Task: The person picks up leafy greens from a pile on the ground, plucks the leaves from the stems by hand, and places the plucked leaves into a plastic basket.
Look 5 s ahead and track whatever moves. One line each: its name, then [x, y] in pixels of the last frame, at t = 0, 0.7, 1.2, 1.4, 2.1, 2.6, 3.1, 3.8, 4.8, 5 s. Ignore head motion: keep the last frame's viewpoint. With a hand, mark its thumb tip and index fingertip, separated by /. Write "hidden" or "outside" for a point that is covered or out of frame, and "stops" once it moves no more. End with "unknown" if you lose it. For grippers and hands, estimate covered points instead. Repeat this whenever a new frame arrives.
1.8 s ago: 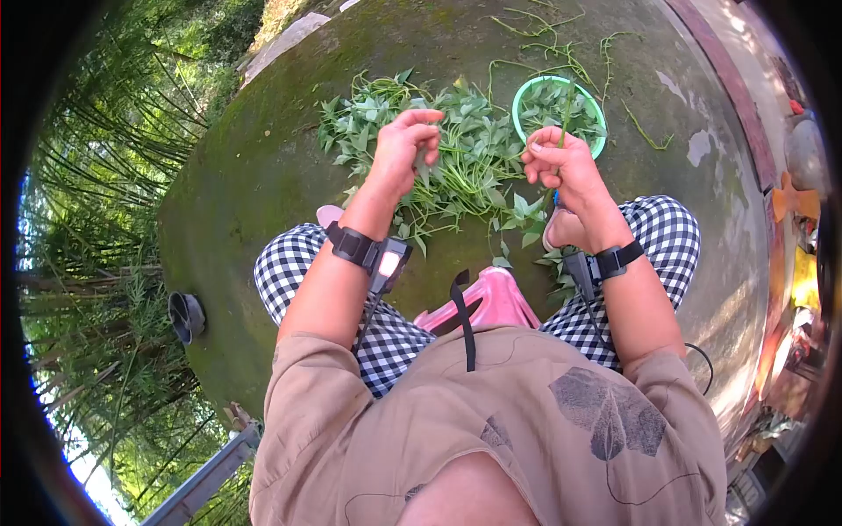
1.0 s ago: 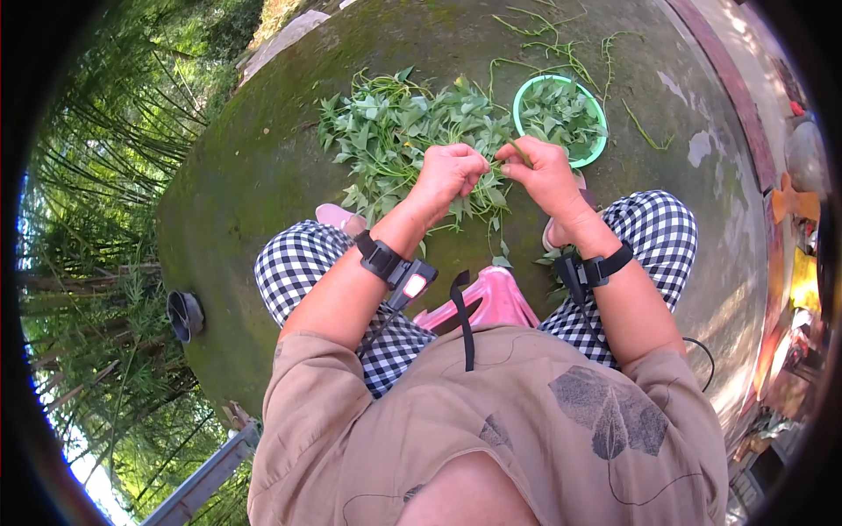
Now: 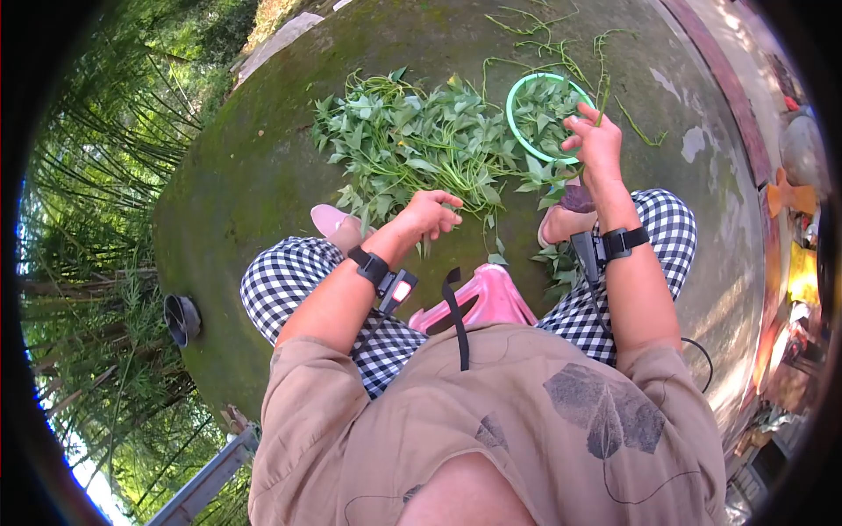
long green vine stem: [589, 131] [489, 196] [486, 203] [489, 205] [591, 168] [504, 186] [426, 169] [412, 129] [466, 150] [463, 147]
left hand: [458, 215]/[458, 211] [445, 143]/[460, 139] [439, 143]/[446, 131] [431, 148]/[436, 133] [446, 238]/[452, 236] [498, 211]/[498, 208] [422, 133]/[441, 141] [402, 111]/[419, 117] [471, 170]/[469, 178] [463, 163]/[463, 172]
right hand: [573, 116]/[578, 105] [464, 175]/[463, 179] [458, 187]/[463, 200] [467, 189]/[471, 203] [594, 104]/[575, 118] [530, 102]/[502, 121] [474, 212]/[484, 220] [476, 182]/[472, 175] [471, 147]/[474, 150] [467, 150]/[467, 148]

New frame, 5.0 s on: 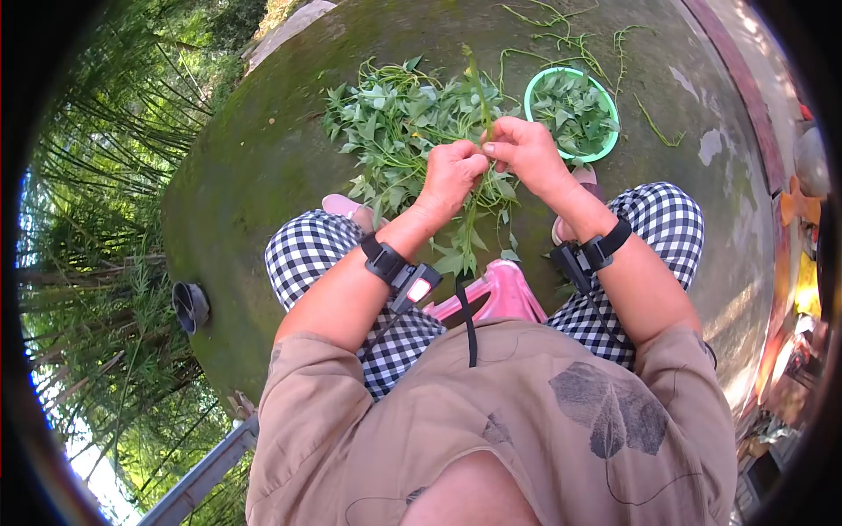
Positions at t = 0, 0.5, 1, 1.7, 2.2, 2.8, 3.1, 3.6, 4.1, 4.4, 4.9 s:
long green vine stem: [483, 145] [508, 131] [529, 121] [519, 125] [667, 118] hidden hidden hidden hidden hidden hidden
small leafy sprig: hidden hidden hidden hidden [451, 143] [462, 158] [468, 173] [483, 127] [474, 136] [476, 147] [483, 149]
left hand: [482, 161]/[482, 170] [419, 112]/[430, 116] [418, 119]/[423, 114] [468, 163]/[469, 168] [439, 117]/[451, 117] [444, 130]/[458, 130] [454, 139]/[471, 134] [416, 107]/[432, 96] [435, 110]/[451, 106] [454, 143]/[454, 137] [469, 154]/[467, 151]
right hand: [487, 148]/[487, 146] [508, 132]/[505, 128] [528, 116]/[526, 117] [514, 124]/[515, 128] [665, 119]/[661, 114] [684, 230]/[678, 227] [468, 157]/[471, 142] [484, 116]/[484, 122] [464, 144]/[469, 145] [479, 153]/[488, 148] [480, 157]/[492, 152]

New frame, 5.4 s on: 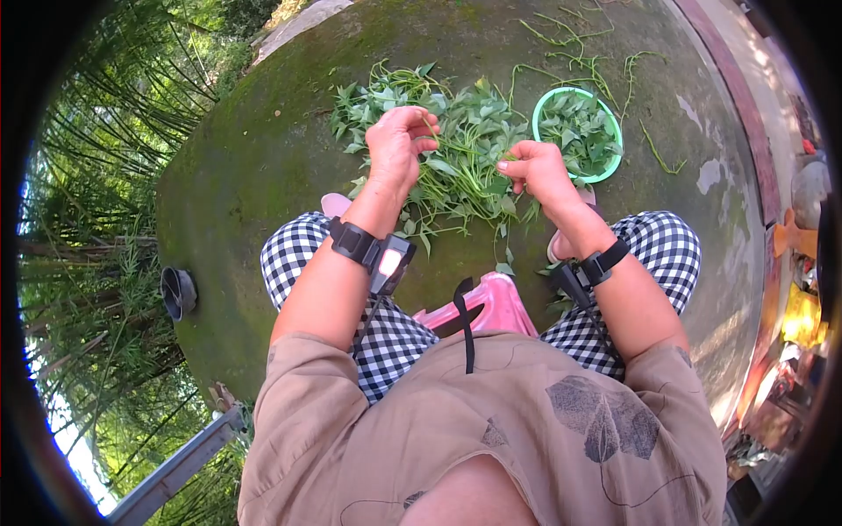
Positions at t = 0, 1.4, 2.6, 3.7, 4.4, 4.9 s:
small leafy sprig: [505, 168] [585, 116] hidden hidden hidden hidden
leafy green vine shoot: hidden hidden hidden [515, 145] [493, 150] [445, 175]
left hand: [417, 112]/[423, 111] [475, 168]/[481, 174] [449, 218]/[446, 203] [421, 177]/[421, 178] [443, 184]/[436, 187] [448, 147]/[454, 158]
right hand: [498, 165]/[505, 168] [583, 109]/[587, 101] [594, 151]/[606, 143] [522, 162]/[518, 153] [537, 133]/[535, 122] [509, 131]/[499, 122]

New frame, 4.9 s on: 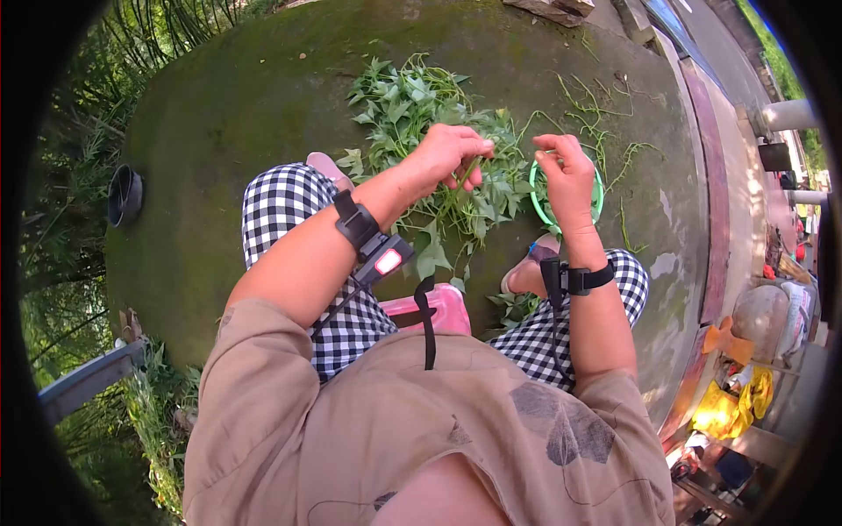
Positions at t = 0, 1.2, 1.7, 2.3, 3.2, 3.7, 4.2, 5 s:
leafy green vine shoot: [474, 168] [550, 96] [576, 112] [522, 145] [516, 167] [510, 187] [502, 187] [516, 197]
left hand: [490, 146]/[488, 157] [534, 121]/[544, 96] [474, 110]/[467, 99] [506, 146]/[507, 136] [513, 159]/[516, 160] [514, 174]/[508, 179] [502, 162]/[501, 166] [448, 80]/[457, 86]
right hand: [542, 156]/[539, 145] [571, 148]/[560, 150] [556, 157]/[557, 151] [541, 148]/[533, 145] [528, 162]/[529, 159] [520, 177]/[524, 176] [509, 172]/[514, 169] [521, 184]/[519, 177]

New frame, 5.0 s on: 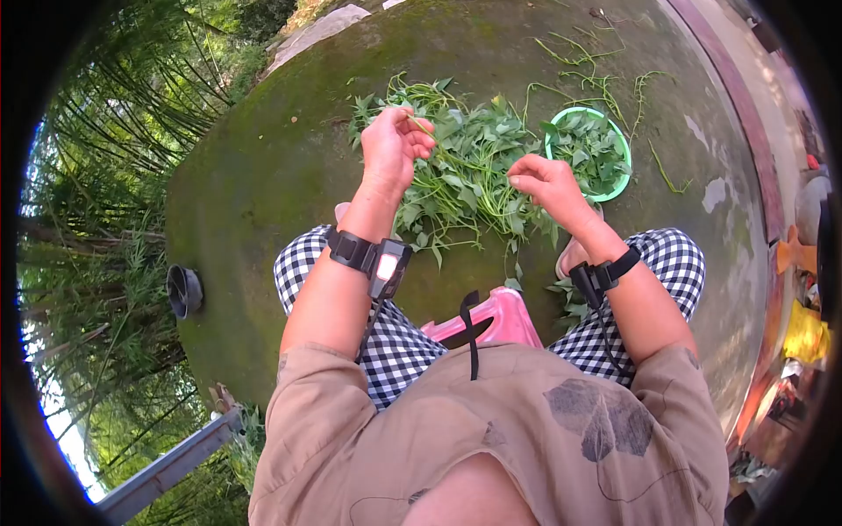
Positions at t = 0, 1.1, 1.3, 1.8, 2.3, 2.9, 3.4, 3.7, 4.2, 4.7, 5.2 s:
leafy green vine shoot: [516, 197] [501, 204] [507, 213] [512, 216] [490, 202] [487, 198] [510, 195] [542, 190] [517, 196] [519, 195] [507, 194]
left hand: [399, 112]/[410, 113] [488, 168]/[488, 172] [457, 136]/[462, 139] [465, 156]/[472, 159] [479, 176]/[480, 182] [481, 179]/[479, 180] [463, 186]/[462, 190] [422, 230]/[433, 213] [509, 198]/[506, 193] [509, 201]/[507, 200] [496, 199]/[490, 196]
right hand: [515, 182]/[513, 175] [502, 201]/[507, 197] [505, 204]/[511, 201] [512, 208]/[512, 202] [494, 202]/[495, 196] [492, 189]/[494, 179] [514, 173]/[513, 170] [549, 166]/[546, 161] [528, 176]/[524, 170] [527, 175]/[524, 170] [519, 189]/[515, 181]

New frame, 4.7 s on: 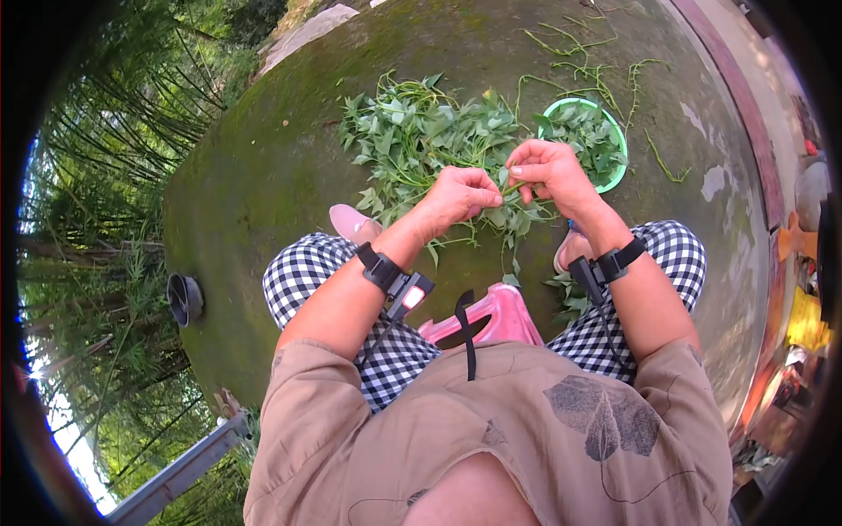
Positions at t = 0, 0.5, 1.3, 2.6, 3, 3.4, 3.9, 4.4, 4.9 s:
leafy green vine shoot: [508, 192] [496, 191] [496, 186] [479, 185] [488, 173] [490, 180] [540, 197] [530, 209] [473, 209]
left hand: [498, 199]/[496, 198] [485, 197]/[479, 194] [485, 174]/[486, 175] [455, 142]/[465, 145] [468, 136]/[477, 137] [469, 140]/[478, 140] [468, 182]/[459, 165] [514, 209]/[509, 215] [487, 195]/[494, 201]
right hand: [516, 171]/[512, 167] [508, 186]/[504, 178] [505, 191]/[508, 183] [482, 172]/[487, 175] [496, 163]/[488, 151] [489, 171]/[493, 160] [538, 165]/[545, 168] [549, 156]/[553, 153] [621, 144]/[634, 137]

